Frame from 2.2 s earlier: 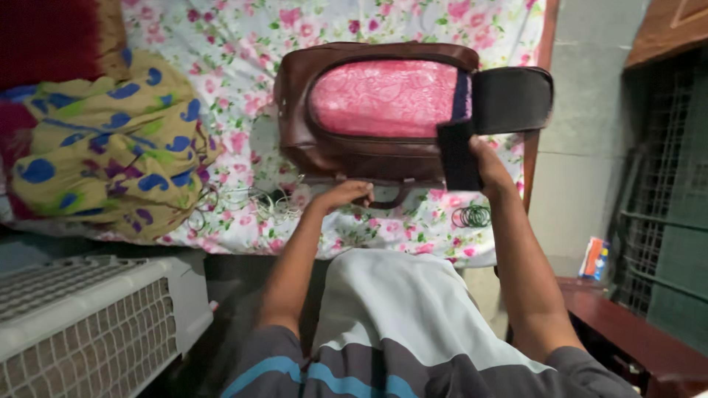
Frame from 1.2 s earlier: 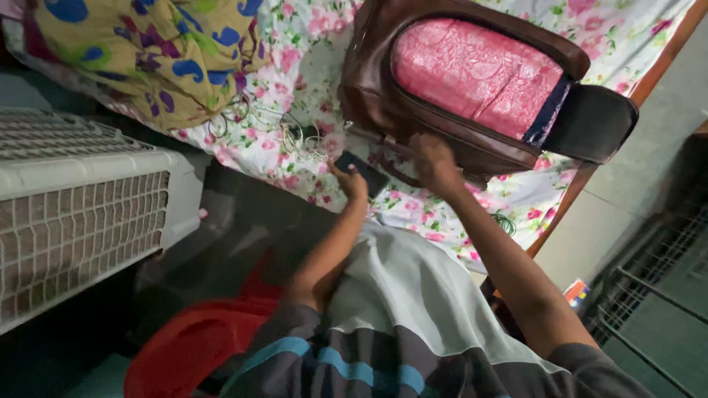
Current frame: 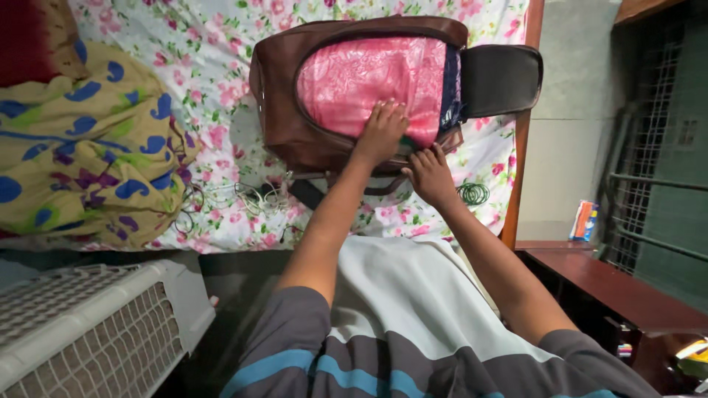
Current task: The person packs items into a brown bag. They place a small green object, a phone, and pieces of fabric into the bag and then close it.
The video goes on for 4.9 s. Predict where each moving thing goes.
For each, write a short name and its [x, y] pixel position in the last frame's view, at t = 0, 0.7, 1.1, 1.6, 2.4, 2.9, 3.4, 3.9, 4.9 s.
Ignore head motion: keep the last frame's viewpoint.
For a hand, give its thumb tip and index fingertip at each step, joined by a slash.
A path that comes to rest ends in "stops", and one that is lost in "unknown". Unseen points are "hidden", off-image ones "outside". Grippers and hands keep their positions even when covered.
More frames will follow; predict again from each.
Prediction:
black phone: [306, 195] [306, 195] [306, 195] [306, 195] [306, 195] [306, 195] [306, 195] [306, 195] [325, 212]
folded pink and navy fabric: [376, 88] [381, 86] [380, 79] [381, 82] [376, 77] [375, 83] [411, 82] [408, 79] [418, 81]
left hand: [397, 128]/[405, 115] [392, 136]/[406, 121] [399, 132]/[413, 112] [400, 131]/[412, 112] [387, 119]/[397, 91] [397, 169]/[410, 142] [380, 173]/[373, 139] [333, 198]/[323, 179] [339, 200]/[311, 207]
right hand: [404, 170]/[412, 154] [434, 97]/[423, 100] [427, 94]/[431, 94] [453, 91]/[492, 77] [463, 73]/[443, 75] [420, 113]/[419, 105] [446, 85]/[454, 77] [447, 121]/[481, 96] [423, 217]/[418, 199]

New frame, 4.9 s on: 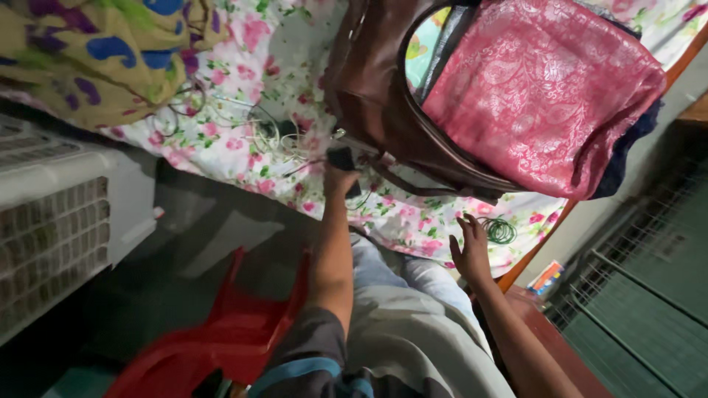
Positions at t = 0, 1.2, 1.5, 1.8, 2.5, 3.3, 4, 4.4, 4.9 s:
black phone: [344, 169] [490, 111] [486, 120] [476, 123] [529, 104] [502, 98] [432, 90] [442, 91] [442, 91]
black charger with white and green cable: [282, 130] [282, 130] [282, 130] [282, 130] [282, 130] [282, 130] [282, 130] [282, 130] [294, 142]
left hand: [367, 165]/[331, 154] [473, 116]/[464, 88] [429, 137]/[423, 121] [419, 127]/[412, 122] [483, 88]/[477, 68] [447, 93]/[440, 81] [363, 141]/[364, 136] [355, 146]/[342, 144] [321, 159]/[317, 161]
right hand: [452, 237]/[459, 217] [477, 143]/[479, 123] [480, 138]/[484, 124] [466, 143]/[476, 128] [514, 119]/[509, 110] [482, 113]/[484, 110] [436, 125]/[453, 108] [456, 209]/[470, 192] [411, 220]/[410, 210]

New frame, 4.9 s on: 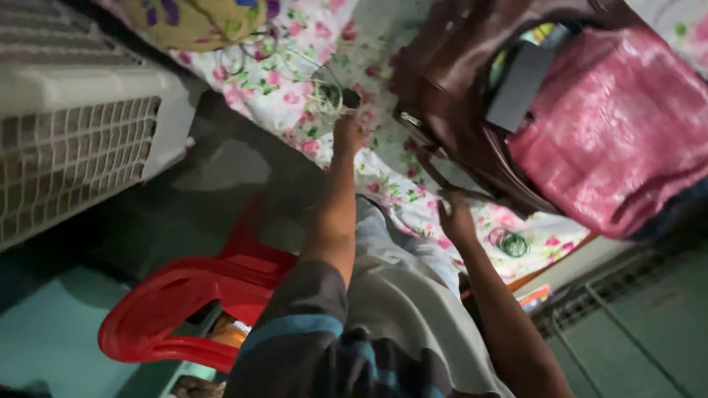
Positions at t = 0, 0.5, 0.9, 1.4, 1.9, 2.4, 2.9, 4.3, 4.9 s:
black charger with white and green cable: [346, 99] [333, 90] [353, 85] [439, 159] [484, 123] [511, 144] [664, 231] [578, 167] [542, 222]
left hand: [364, 125]/[359, 125] [262, 91]/[251, 69] [330, 139]/[326, 130] [311, 42]/[318, 40] [408, 88]/[414, 85] [489, 175]/[488, 165] [538, 119]/[544, 109] [558, 149]/[554, 121] [524, 184]/[530, 184]
right hand: [440, 202]/[442, 193] [349, 100]/[341, 93] [354, 101]/[354, 93] [427, 175]/[431, 172] [471, 127]/[475, 116] [503, 138]/[496, 138] [647, 213]/[622, 209] [541, 177]/[547, 157] [556, 190]/[547, 179]

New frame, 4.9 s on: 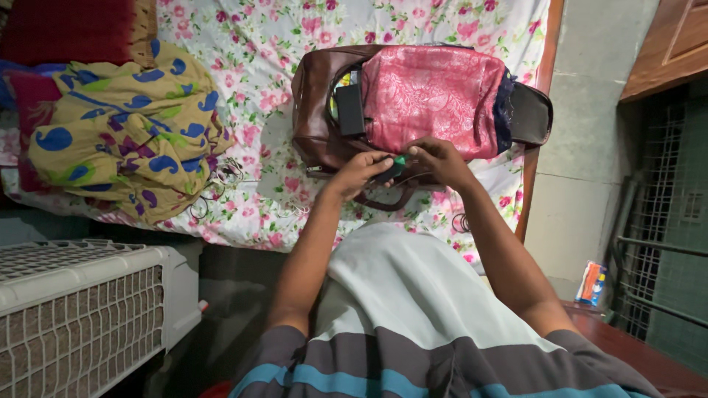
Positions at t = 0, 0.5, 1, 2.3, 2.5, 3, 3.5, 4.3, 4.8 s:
black charger with white and green cable: [389, 169] [364, 124] [404, 168] [395, 148] [403, 170] [388, 161] [381, 142] [404, 142] [402, 147]
left hand: [391, 161]/[400, 160] [373, 134]/[368, 120] [396, 163]/[407, 156] [395, 153]/[391, 135] [401, 179]/[410, 163] [382, 162]/[386, 149] [382, 148]/[382, 140] [405, 159]/[407, 145] [387, 151]/[386, 141]
right hand: [414, 151]/[408, 149] [403, 200]/[399, 198] [414, 147]/[415, 146] [401, 181]/[398, 179] [410, 158]/[412, 150] [411, 166]/[408, 166] [403, 167]/[403, 163] [416, 138]/[401, 139] [401, 158]/[408, 135]

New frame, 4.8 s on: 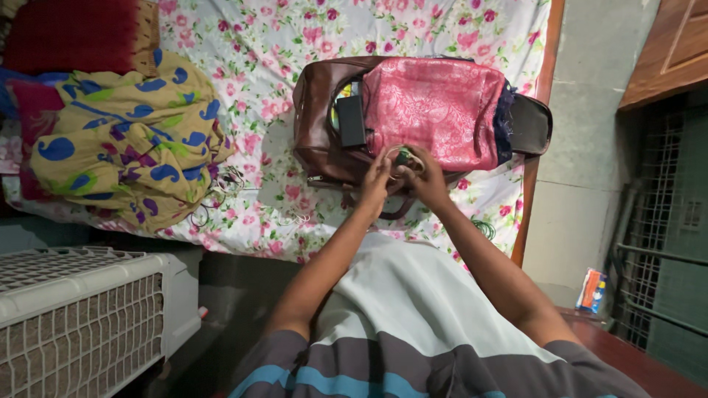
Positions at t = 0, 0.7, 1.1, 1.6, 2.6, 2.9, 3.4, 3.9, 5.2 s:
black phone: [351, 121] [351, 121] [351, 121] [351, 121] [351, 121] [351, 121] [351, 121] [346, 128] [386, 130]
black charger with white and green cable: [403, 158] [375, 170] [380, 171] [382, 170] [374, 189] [372, 188] [349, 185] [316, 207] [358, 113]
left hand: [387, 162]/[387, 152] [367, 160]/[383, 163] [369, 161]/[382, 161] [373, 163]/[381, 158] [373, 171]/[383, 173] [369, 169]/[375, 162] [345, 170]/[345, 167] [305, 200]/[307, 195] [361, 113]/[341, 99]
right hand: [402, 169]/[408, 147] [396, 171]/[397, 165] [400, 164]/[404, 163] [392, 172]/[394, 166] [392, 190]/[380, 173] [393, 169]/[391, 165] [373, 156]/[373, 158] [343, 157]/[365, 131] [390, 149]/[400, 136]

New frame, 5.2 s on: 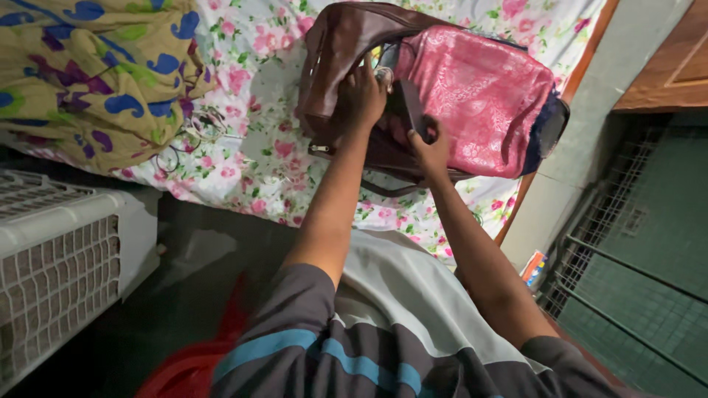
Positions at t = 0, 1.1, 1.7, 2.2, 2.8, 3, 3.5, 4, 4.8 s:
black phone: [413, 109] [375, 76] stops
folded pink and navy fabric: [480, 101] [480, 101] [480, 101] [469, 101] [467, 88] [475, 93] [479, 92] [478, 98] [492, 113]
black charger with white and green cable: [382, 77] [353, 87] [353, 87] [353, 87] [353, 87] [353, 87] [353, 87] [353, 87] hidden
brown leather bag: [418, 99] [413, 102] [408, 100] [397, 102] stops
left hand: [386, 79]/[366, 56] [344, 90]/[337, 92] [349, 105]/[340, 96] [424, 148]/[432, 119] [449, 160]/[465, 137] [453, 164]/[466, 142] [460, 165]/[476, 141] [493, 163]/[499, 134] [490, 174]/[497, 150]
right hand: [412, 132]/[425, 117] [359, 107]/[386, 73] [375, 115]/[383, 77] [491, 149]/[521, 166] [510, 146]/[529, 143] [516, 179]/[533, 178] [488, 224]/[488, 218] [504, 239]/[498, 232] [581, 130]/[529, 126]

